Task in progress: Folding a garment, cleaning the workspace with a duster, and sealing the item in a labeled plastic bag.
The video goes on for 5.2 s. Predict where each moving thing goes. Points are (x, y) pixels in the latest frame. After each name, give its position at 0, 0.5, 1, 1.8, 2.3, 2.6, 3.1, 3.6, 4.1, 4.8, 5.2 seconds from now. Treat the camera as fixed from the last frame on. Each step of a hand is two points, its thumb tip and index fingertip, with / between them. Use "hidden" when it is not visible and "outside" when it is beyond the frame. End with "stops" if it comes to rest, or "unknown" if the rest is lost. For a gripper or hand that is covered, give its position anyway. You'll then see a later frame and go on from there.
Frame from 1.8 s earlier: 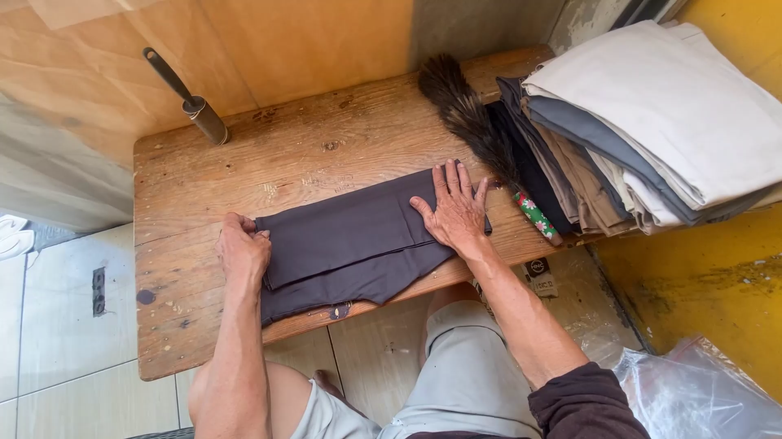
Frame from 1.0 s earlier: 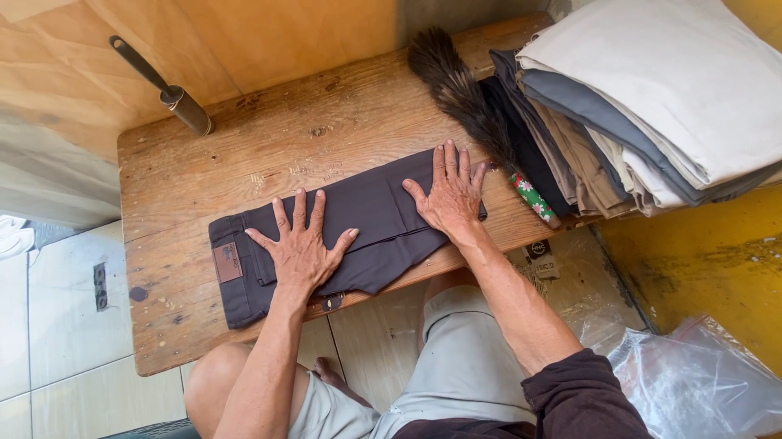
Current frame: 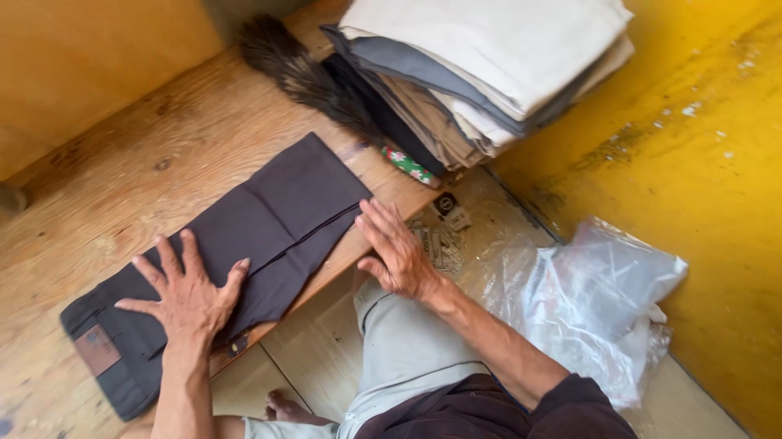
clear plastic bag with red strip: (599, 299) (599, 299) (601, 305) outside (116, 344) (141, 320) (136, 322) (152, 314) (172, 306) (143, 315) (147, 317)
left hand: (243, 260)/(184, 229) (276, 255)/(225, 220) (278, 257)/(226, 224) (292, 379)/(285, 358) (64, 339)/(52, 349) (72, 348)/(57, 350) (76, 344)/(59, 348) (78, 339)/(60, 346) (72, 339)/(50, 350) (80, 336)/(57, 347) (81, 337)/(60, 348)
right hand: (360, 267)/(358, 219) (567, 299)/(581, 290) (608, 304)/(611, 297) (325, 368)/(319, 374) (237, 251)/(238, 241) (258, 218)/(256, 203) (262, 233)/(241, 224) (266, 232)/(257, 211) (268, 239)/(272, 206) (288, 277)/(280, 252) (296, 271)/(296, 252)

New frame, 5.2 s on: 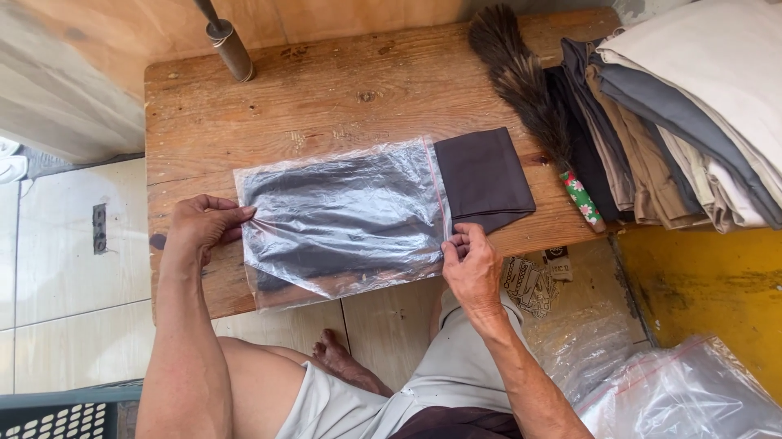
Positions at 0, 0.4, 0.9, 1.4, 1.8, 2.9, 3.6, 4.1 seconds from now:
dark grey trousers: (385, 210) (385, 210) (385, 210) (385, 210) (385, 210) (385, 210) (388, 205) (353, 208)
clear plastic bag with red strip: (342, 222) (329, 231) (326, 231) (346, 223) (370, 227) (678, 408) (653, 355) (653, 355)
left hand: (255, 210)/(232, 209) (252, 213)/(230, 209) (250, 211)/(227, 208) (253, 208)/(229, 207) (258, 203)/(214, 194) (442, 256)/(433, 238) (438, 257)/(428, 220) (317, 177)/(334, 191)
right hand: (447, 246)/(454, 229) (446, 247)/(456, 230) (444, 250)/(452, 233) (447, 251)/(454, 233) (449, 251)/(455, 235) (684, 438)/(729, 436) (512, 190)/(522, 183) (335, 235)/(339, 219)

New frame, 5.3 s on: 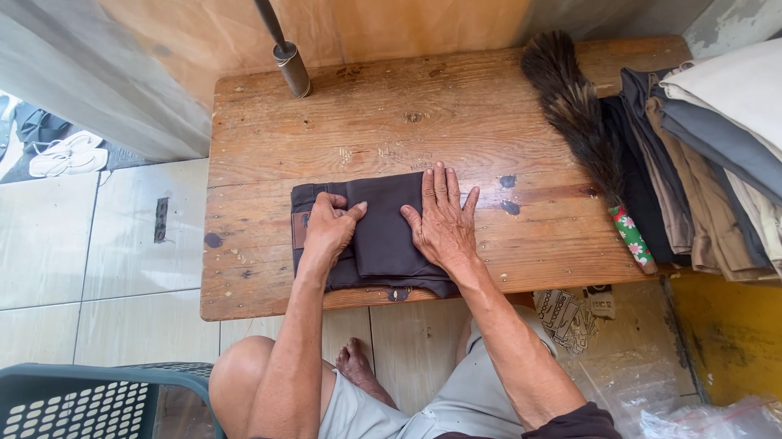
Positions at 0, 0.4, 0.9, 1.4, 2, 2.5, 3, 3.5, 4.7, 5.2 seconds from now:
feather duster with green floral handle: (584, 134) (584, 134) (584, 134) (584, 134) (584, 134) (584, 134) (584, 134) (584, 134) (585, 144) (451, 329)
left hand: (360, 207)/(344, 204) (380, 194)/(376, 168) (422, 224)/(405, 180) (423, 225)/(405, 180) (418, 222)/(398, 179) (363, 193)/(335, 180) (359, 188)/(352, 182) (379, 190)/(376, 173) (371, 206)/(378, 185) (369, 204)/(377, 186)
right hand: (401, 207)/(426, 173) (398, 212)/(428, 174) (427, 233)/(437, 197) (457, 176)/(454, 190) (443, 171)/(453, 185) (441, 171)/(453, 185) (423, 188)/(438, 166) (393, 222)/(410, 182) (594, 192)/(608, 179) (556, 336)/(522, 318)

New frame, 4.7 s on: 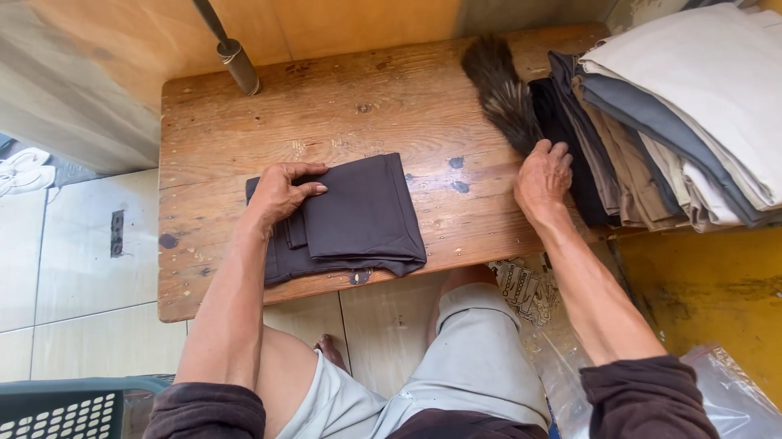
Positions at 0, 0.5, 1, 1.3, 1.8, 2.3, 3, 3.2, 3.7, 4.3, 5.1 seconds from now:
dark grey trousers: (338, 219) (337, 221) (331, 220) (332, 224) (353, 231) (347, 231) stops
clear plastic bag with red strip: (727, 396) (727, 396) (727, 396) (727, 396) (727, 396) (727, 396) (727, 396) (727, 396) (727, 396) (667, 415) (610, 278)
feather duster with green floral handle: (519, 122) (402, 297) (405, 258) (494, 148) (500, 135) (500, 135) (500, 135) (498, 133) (520, 134) stops
left hand: (323, 192)/(328, 171) (320, 190)/(326, 172) (320, 190)/(328, 174) (317, 190)/(320, 170) (327, 204)/(312, 193) (384, 230)/(372, 175) (392, 253)/(378, 179) (392, 255)/(379, 180) (393, 257)/(382, 181) (400, 254)/(387, 180) (452, 290)/(447, 220)
right hand: (531, 165)/(542, 153) (499, 293)/(467, 281) (488, 269)/(465, 252) (515, 187)/(512, 166) (345, 215)/(358, 177) (353, 221)/(363, 180) (420, 216)/(420, 201) (490, 178)/(492, 165) (519, 235)/(518, 219) (585, 417)/(605, 396) (494, 282)/(479, 286)

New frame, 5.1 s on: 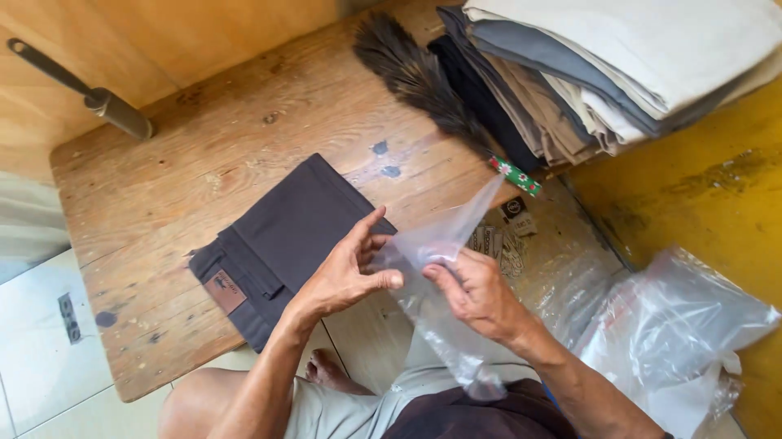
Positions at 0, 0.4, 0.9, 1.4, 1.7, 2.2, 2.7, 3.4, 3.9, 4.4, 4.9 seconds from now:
dark grey trousers: (287, 246) (287, 246) (287, 246) (287, 246) (304, 251) (331, 246) (411, 199) (382, 210) (374, 233) (350, 207) (336, 208)
clear plastic bag with red strip: (446, 280) (254, 208) (209, 208) (153, 192) (160, 218) (145, 242) (108, 247) (131, 235) (117, 236) (92, 246) (93, 243)
left hand: (400, 283)/(380, 211) (280, 220)/(280, 190) (168, 204)/(111, 196) (290, 222)/(278, 191) (273, 223)/(259, 206) (266, 211)/(252, 200) (249, 251)/(237, 209) (288, 214)/(276, 206) (264, 207)/(265, 197) (264, 223)/(257, 200) (256, 256)/(249, 238)
right hand: (431, 265)/(420, 272) (339, 233)/(335, 188) (349, 195)/(358, 191) (320, 296)/(325, 294) (321, 281)/(320, 286) (353, 238)/(357, 238) (419, 176)/(406, 163) (362, 183)/(358, 172) (339, 210)/(316, 190) (318, 184)/(297, 154) (288, 276)/(276, 262)

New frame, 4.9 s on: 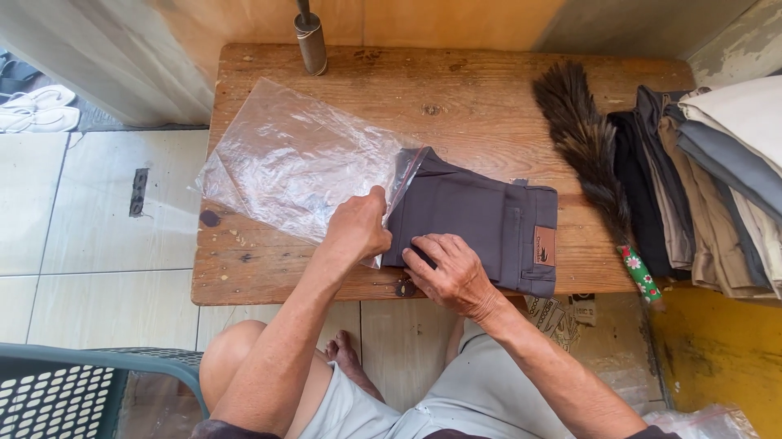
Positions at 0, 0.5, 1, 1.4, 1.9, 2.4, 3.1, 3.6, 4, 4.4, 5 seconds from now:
dark grey trousers: (467, 226) (464, 226) (469, 223) (464, 224) (451, 235) (477, 324) (484, 324) (461, 291) (468, 294) (475, 299) (449, 264)
clear plastic bag with red strip: (305, 168) (303, 170) (304, 176) (301, 172) (299, 150) (374, 172) (368, 164) (366, 154) (370, 148) (372, 150) (368, 143)
left hand: (378, 234)/(377, 214) (374, 226)/(377, 219) (392, 227)/(392, 216) (407, 217)/(391, 200) (417, 199)/(398, 162) (486, 294)/(473, 240) (498, 225)/(486, 196) (492, 221)/(489, 175) (358, 204)/(302, 178) (361, 223)/(322, 202) (344, 214)/(334, 212)
right hand: (406, 269)/(403, 252) (406, 256)/(400, 247) (389, 261)/(390, 247) (478, 200)/(501, 165) (441, 208)/(444, 199) (473, 294)/(473, 276) (475, 282)/(479, 260) (466, 256)/(461, 224) (468, 255)/(459, 210) (457, 257)/(454, 194) (459, 218)/(457, 181)

